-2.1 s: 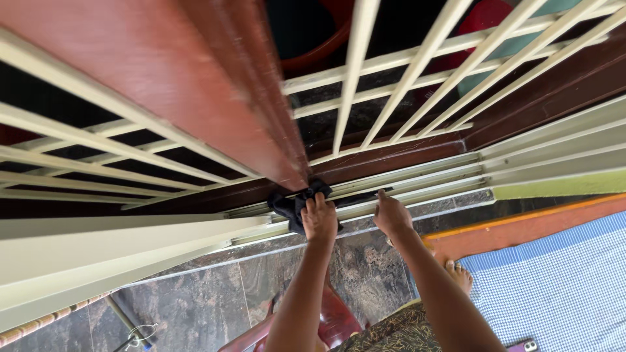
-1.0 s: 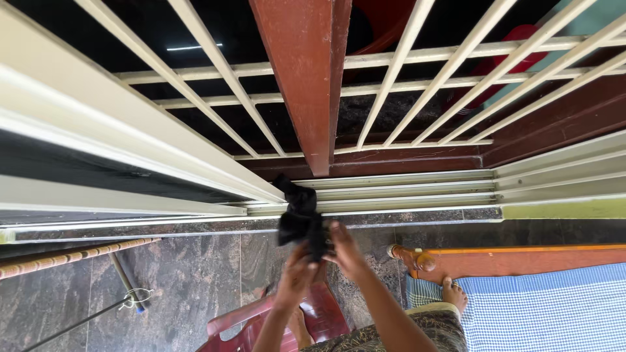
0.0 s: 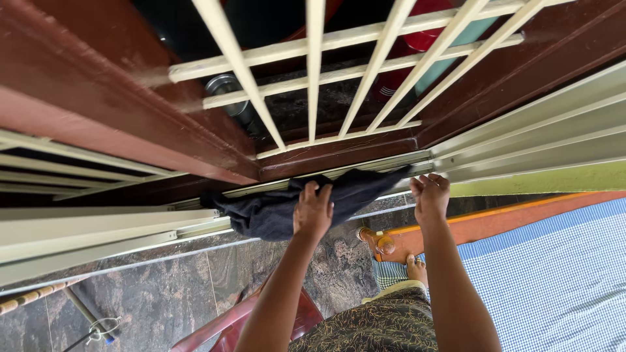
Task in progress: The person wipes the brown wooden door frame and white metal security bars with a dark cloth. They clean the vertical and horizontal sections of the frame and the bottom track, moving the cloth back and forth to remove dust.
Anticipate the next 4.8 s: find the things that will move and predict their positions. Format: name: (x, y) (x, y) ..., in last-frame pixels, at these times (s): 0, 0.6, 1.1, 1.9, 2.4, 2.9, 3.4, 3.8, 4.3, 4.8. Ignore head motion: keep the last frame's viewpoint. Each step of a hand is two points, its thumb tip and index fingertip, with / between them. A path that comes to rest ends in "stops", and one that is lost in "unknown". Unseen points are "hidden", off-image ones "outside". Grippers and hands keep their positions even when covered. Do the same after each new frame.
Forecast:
dark cloth: (298, 205) (299, 206) (302, 204) (304, 204) (302, 207) (276, 209) (291, 206) (322, 202) (318, 201) (296, 206)
left hand: (330, 204)/(329, 187) (370, 190)/(380, 174) (396, 186)/(386, 187) (406, 185)/(404, 179) (389, 188)/(389, 183) (339, 201)/(345, 189) (368, 199)/(370, 180) (414, 192)/(418, 158) (388, 199)/(399, 176) (335, 202)/(351, 192)
right hand: (419, 181)/(423, 174) (413, 175)/(413, 172) (424, 173)/(423, 171) (419, 177)/(425, 172) (411, 185)/(414, 181) (358, 201)/(362, 184) (397, 187)/(395, 180) (412, 190)/(420, 170) (407, 181)/(420, 175) (380, 188)/(398, 179)

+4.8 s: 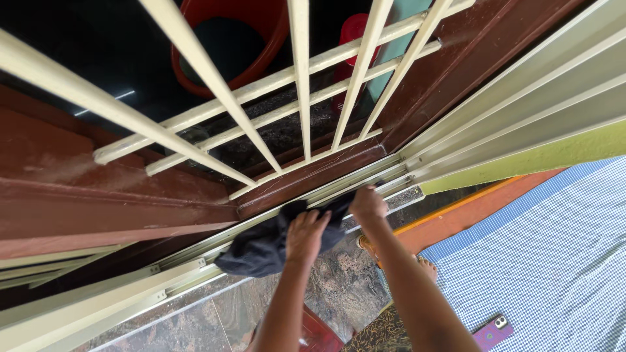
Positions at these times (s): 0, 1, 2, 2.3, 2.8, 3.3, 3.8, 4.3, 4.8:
dark cloth: (279, 238) (316, 224) (272, 240) (331, 221) (339, 216) (303, 238) (313, 230) (322, 225) (322, 214)
left hand: (316, 226)/(329, 213) (377, 205)/(384, 185) (297, 230)/(315, 223) (363, 216)/(384, 192) (370, 218)/(375, 195) (323, 238)/(326, 220) (339, 219)/(348, 203) (324, 217)/(335, 202) (333, 208)/(338, 196)
right hand: (359, 202)/(374, 189) (393, 183)/(399, 180) (341, 206)/(338, 203) (399, 193)/(406, 179) (395, 204)/(401, 184) (356, 228)/(350, 209) (370, 207)/(365, 197) (365, 204)/(358, 197) (345, 197)/(349, 186)

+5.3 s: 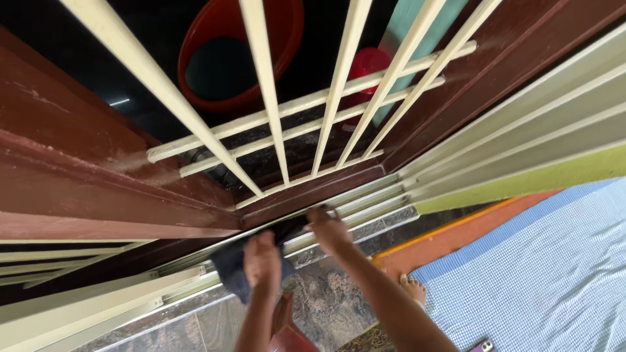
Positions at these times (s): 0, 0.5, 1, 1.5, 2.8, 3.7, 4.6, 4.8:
dark cloth: (254, 256) (327, 225) (271, 246) (334, 219) (327, 219) (341, 217) (245, 267) (229, 283)
left hand: (273, 248)/(266, 234) (335, 223)/(344, 206) (297, 238)/(291, 223) (364, 212)/(361, 196) (336, 218)/(343, 202) (365, 218)/(360, 205) (239, 290)/(238, 281) (213, 306)/(211, 297)
right hand: (313, 227)/(307, 217) (373, 193)/(376, 192) (317, 221)/(314, 217) (386, 194)/(383, 186) (362, 201)/(372, 188) (386, 189)/(391, 183) (279, 250)/(267, 233) (256, 267)/(256, 263)

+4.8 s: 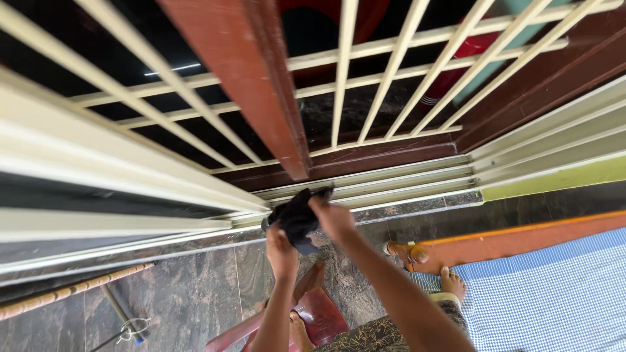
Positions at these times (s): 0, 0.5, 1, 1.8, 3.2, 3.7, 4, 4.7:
dark cloth: (295, 217) (311, 194) (312, 199) (311, 198) (338, 193) (301, 198) (329, 195) (367, 187)
left hand: (282, 231)/(281, 224) (297, 208)/(304, 193) (349, 196)/(348, 192) (352, 193)/(351, 185) (362, 191)/(357, 200) (308, 208)/(300, 193) (373, 199)/(362, 189) (376, 198)/(386, 178)
right hand: (320, 211)/(320, 208) (360, 183)/(356, 166) (379, 192)/(370, 188) (373, 189)/(366, 182) (401, 196)/(387, 181) (330, 205)/(319, 196) (398, 194)/(385, 187) (421, 195)/(420, 187)

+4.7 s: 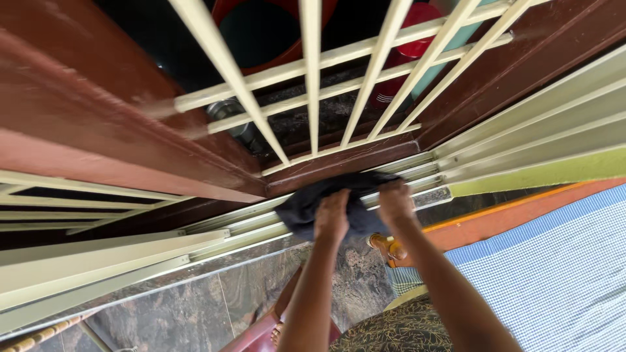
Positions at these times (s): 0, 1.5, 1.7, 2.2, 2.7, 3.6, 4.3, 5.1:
dark cloth: (328, 200) (301, 210) (238, 231) (336, 214) (340, 212) (237, 271) outside hidden
left hand: (337, 213)/(345, 189) (315, 241)/(327, 215) (248, 258)/(247, 241) (345, 238)/(347, 212) (340, 227)/(332, 214) (233, 284)/(218, 277) unknown
right hand: (386, 200)/(384, 192) (327, 207)/(327, 194) (256, 234)/(253, 226) (384, 212)/(380, 203) (364, 222)/(363, 213) (241, 261)/(245, 242) unknown

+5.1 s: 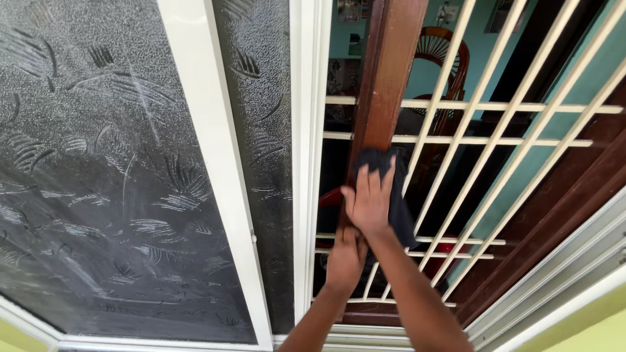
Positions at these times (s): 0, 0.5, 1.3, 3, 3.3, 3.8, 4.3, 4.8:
dark cloth: (383, 194) (350, 265) (372, 141) (344, 120) (378, 82) (368, 158) (365, 175) (357, 200)
left hand: (363, 237)/(355, 230) (336, 267)/(331, 267) (352, 158)/(346, 133) (421, 55)/(406, 49) (371, 125)/(354, 89) (347, 193)/(341, 166) (345, 180)/(340, 170) (343, 199)/(336, 188)
right hand: (344, 182)/(364, 163) (363, 243)/(369, 214) (354, 148)/(401, 123) (388, 56)/(426, 29) (369, 91)/(417, 65) (353, 167)/(392, 150) (349, 179)/(389, 161) (346, 200)/(376, 184)

